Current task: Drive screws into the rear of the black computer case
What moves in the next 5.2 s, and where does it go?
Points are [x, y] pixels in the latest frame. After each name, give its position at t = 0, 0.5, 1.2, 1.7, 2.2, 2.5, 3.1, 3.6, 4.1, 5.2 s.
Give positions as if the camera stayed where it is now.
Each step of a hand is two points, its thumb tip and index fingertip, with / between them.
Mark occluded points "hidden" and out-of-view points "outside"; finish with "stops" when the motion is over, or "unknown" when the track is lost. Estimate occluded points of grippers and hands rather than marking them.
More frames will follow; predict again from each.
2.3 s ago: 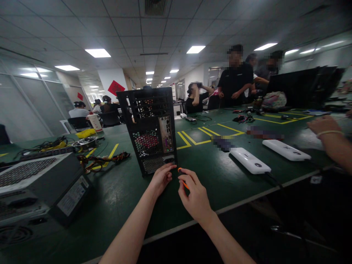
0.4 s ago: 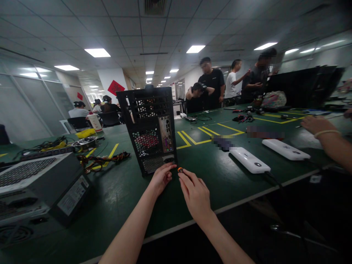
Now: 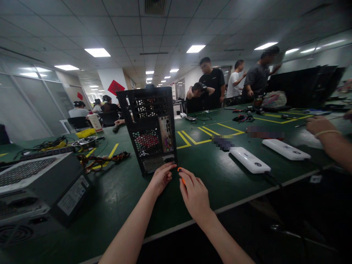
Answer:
right hand: [183, 181]/[179, 174] [183, 181]/[180, 173] [185, 180]/[182, 174] [185, 179]/[183, 174] [182, 177]/[183, 177] [184, 176]/[182, 176] [181, 176]/[178, 173] [184, 184]/[181, 175] [185, 184]/[185, 173] [186, 182]/[189, 181]

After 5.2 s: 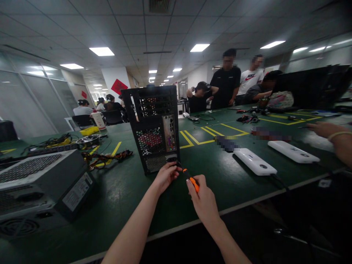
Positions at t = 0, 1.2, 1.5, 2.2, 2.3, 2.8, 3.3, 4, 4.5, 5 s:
orange and black screwdriver: [190, 177] [190, 174] [188, 178] [186, 178] [186, 178] [187, 179] [188, 178] [194, 176] [199, 178] [199, 178]
left hand: [177, 166]/[177, 162] [177, 167]/[177, 162] [177, 167]/[177, 162] [177, 167]/[177, 162] [177, 167]/[177, 162] [177, 167]/[177, 162] [177, 166]/[177, 162] [172, 168]/[172, 165] [180, 171]/[182, 167] [179, 171]/[179, 172]
right hand: [189, 182]/[192, 181] [190, 175]/[191, 173] [187, 179]/[184, 177] [186, 182]/[184, 174] [187, 182]/[184, 174] [187, 181]/[186, 174] [189, 180]/[187, 175] [194, 178]/[193, 174] [199, 179]/[198, 176] [199, 180]/[198, 178]

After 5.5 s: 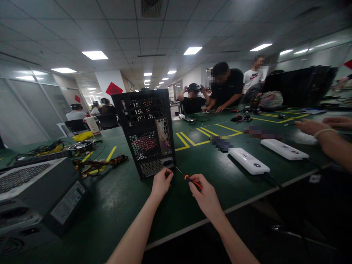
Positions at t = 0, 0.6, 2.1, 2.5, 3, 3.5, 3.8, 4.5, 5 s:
orange and black screwdriver: [192, 181] [190, 178] [180, 174] [183, 174] [184, 175] [183, 178] [184, 175] [190, 177] [189, 185]
left hand: [172, 174]/[172, 174] [172, 171]/[171, 167] [171, 171]/[170, 168] [171, 171]/[170, 168] [172, 171]/[170, 168] [171, 171]/[170, 168] [171, 171]/[170, 168] [171, 173]/[171, 170] [168, 174]/[170, 172]
right hand: [192, 182]/[191, 180] [190, 180]/[188, 177] [184, 179]/[179, 179] [185, 177]/[183, 176] [186, 180]/[181, 172] [184, 182]/[181, 171] [184, 179]/[182, 171] [191, 181]/[190, 174] [191, 186]/[190, 182]

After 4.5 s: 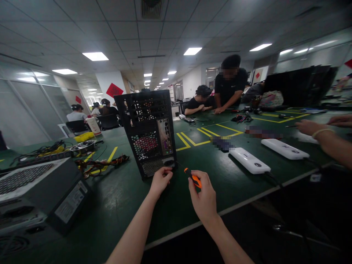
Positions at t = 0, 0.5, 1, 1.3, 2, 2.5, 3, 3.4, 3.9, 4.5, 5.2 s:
orange and black screwdriver: [192, 177] [190, 184] [189, 184] [186, 186] [189, 185] [185, 184] [183, 181] [182, 179] [181, 179] [176, 178] [177, 182]
right hand: [192, 180]/[191, 174] [192, 185]/[191, 181] [191, 187]/[189, 183] [188, 189]/[184, 185] [190, 188]/[187, 184] [186, 187]/[183, 182] [184, 185]/[181, 180] [183, 185]/[180, 179] [183, 184]/[180, 178] [178, 184]/[173, 178] [179, 186]/[176, 178]

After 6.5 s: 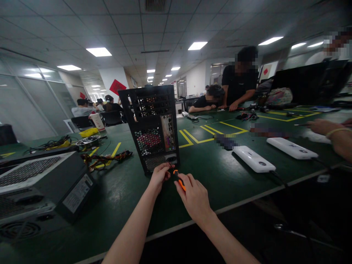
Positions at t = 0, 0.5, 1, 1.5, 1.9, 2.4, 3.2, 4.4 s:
right hand: [179, 183]/[178, 176] [177, 184]/[177, 179] [178, 185]/[174, 183] [179, 185]/[176, 180] [179, 184]/[178, 179] [181, 183]/[178, 179] [181, 187]/[176, 181] [177, 186]/[173, 180]

